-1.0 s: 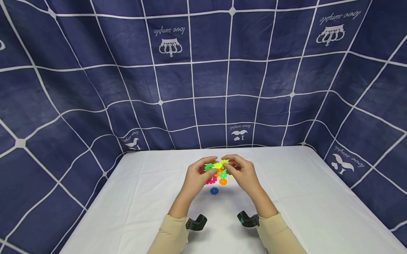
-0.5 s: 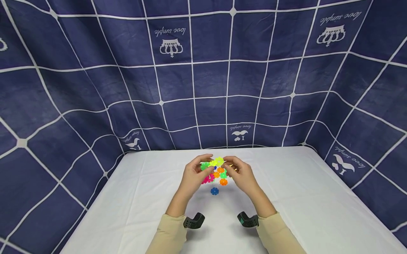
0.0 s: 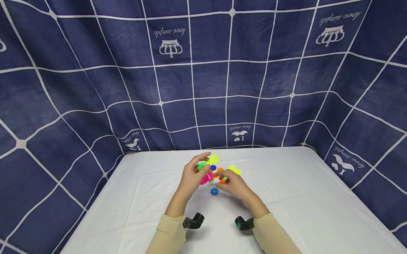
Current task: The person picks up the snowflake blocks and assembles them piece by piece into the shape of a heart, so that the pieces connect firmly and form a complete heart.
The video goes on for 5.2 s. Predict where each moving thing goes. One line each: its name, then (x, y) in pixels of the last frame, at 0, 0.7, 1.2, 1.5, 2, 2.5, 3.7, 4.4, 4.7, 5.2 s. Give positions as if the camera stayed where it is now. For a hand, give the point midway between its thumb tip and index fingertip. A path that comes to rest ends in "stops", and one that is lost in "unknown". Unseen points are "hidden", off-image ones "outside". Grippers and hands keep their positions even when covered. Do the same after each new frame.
multicolored chain of snowflake blocks: (203, 168) (203, 168) (204, 167) (203, 167) (205, 168) (207, 170) (210, 174) (209, 173) (207, 171) (206, 171)
light blue snowflake block: (214, 191) (214, 191) (217, 193) (216, 190) (229, 164) (229, 162) (227, 165) (227, 164) (225, 162) (224, 163)
left hand: (208, 161) (208, 161) (209, 161) (209, 162) (210, 164) (214, 167) (216, 173) (217, 170) (213, 168) (212, 167)
right hand: (213, 183) (211, 195) (214, 196) (214, 191) (226, 165) (226, 164) (222, 167) (223, 166) (224, 174) (221, 183)

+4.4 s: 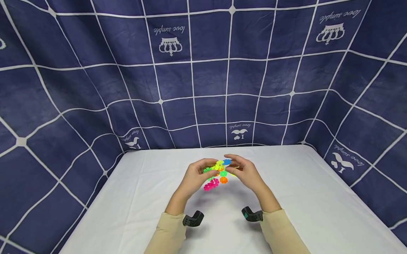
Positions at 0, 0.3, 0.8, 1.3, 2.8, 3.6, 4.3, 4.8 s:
light blue snowflake block: (227, 162) (225, 160) (224, 161) (224, 161) (226, 162) (219, 165) (218, 167) (216, 167)
dark orange snowflake block: (223, 180) (223, 180) (223, 180) (223, 181) (226, 183) (225, 174) (229, 162) (225, 163)
right hand: (223, 164) (224, 172) (221, 181) (220, 183) (222, 186) (222, 177) (226, 163) (222, 164)

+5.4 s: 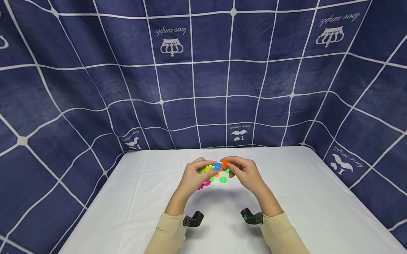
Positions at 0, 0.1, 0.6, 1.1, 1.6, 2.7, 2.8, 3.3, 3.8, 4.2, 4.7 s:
dark orange snowflake block: (225, 164) (225, 164) (222, 166) (221, 167) (219, 166) (217, 162) stops
right hand: (222, 165) (221, 165) (218, 165) (218, 167) (215, 168) (225, 161) (224, 163) (222, 174) (220, 182) stops

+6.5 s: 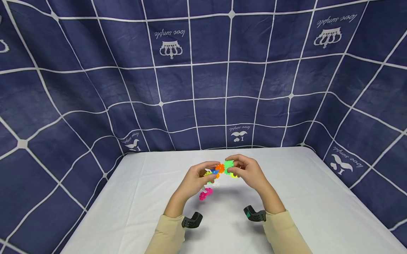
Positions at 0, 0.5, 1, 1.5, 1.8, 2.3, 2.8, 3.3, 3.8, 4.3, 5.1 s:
multicolored chain of snowflake blocks: (207, 175) (208, 176) (208, 175) (207, 176) (205, 176) (203, 175) (201, 173) (199, 173) (198, 173) (199, 174) (202, 182)
dark orange snowflake block: (220, 168) (221, 170) (221, 170) (219, 169) (217, 170) (212, 166) (210, 164) (207, 164) (205, 165) stops
green snowflake block: (229, 165) (229, 167) (229, 167) (227, 166) (225, 166) (219, 161) (216, 159) (214, 160) (213, 162) stops
left hand: (216, 171) (217, 175) (218, 176) (217, 173) (217, 173) (212, 168) (210, 165) (208, 163) (209, 165) (210, 167) (212, 168)
right hand: (225, 166) (224, 169) (225, 170) (222, 168) (220, 169) (222, 162) (221, 172) (216, 183) (214, 186) (215, 188) (220, 179)

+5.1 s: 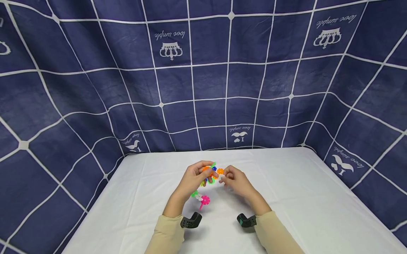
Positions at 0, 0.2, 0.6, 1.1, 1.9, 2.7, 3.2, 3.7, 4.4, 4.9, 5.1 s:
white snowflake block: (221, 179) (224, 172) (225, 164) (222, 163) (220, 165) (218, 165) (218, 163) (213, 161) stops
right hand: (220, 180) (223, 173) (223, 163) (221, 164) (218, 165) (216, 166) (216, 164) (222, 162) (216, 174) (214, 178) (214, 178)

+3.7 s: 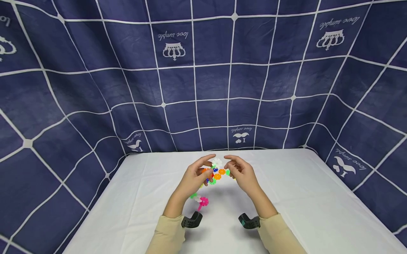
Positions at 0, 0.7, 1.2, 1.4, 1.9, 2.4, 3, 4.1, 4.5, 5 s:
light orange snowflake block: (218, 176) (218, 176) (218, 176) (217, 177) (219, 178) (221, 176) (229, 164) (229, 165) (227, 165) (225, 165)
left hand: (212, 164) (211, 164) (211, 165) (212, 165) (212, 165) (212, 166) (213, 167) (217, 172) stops
right hand: (224, 163) (218, 175) (216, 178) (215, 179) (217, 181) (218, 178) (224, 163) (225, 167) (223, 165) (222, 164)

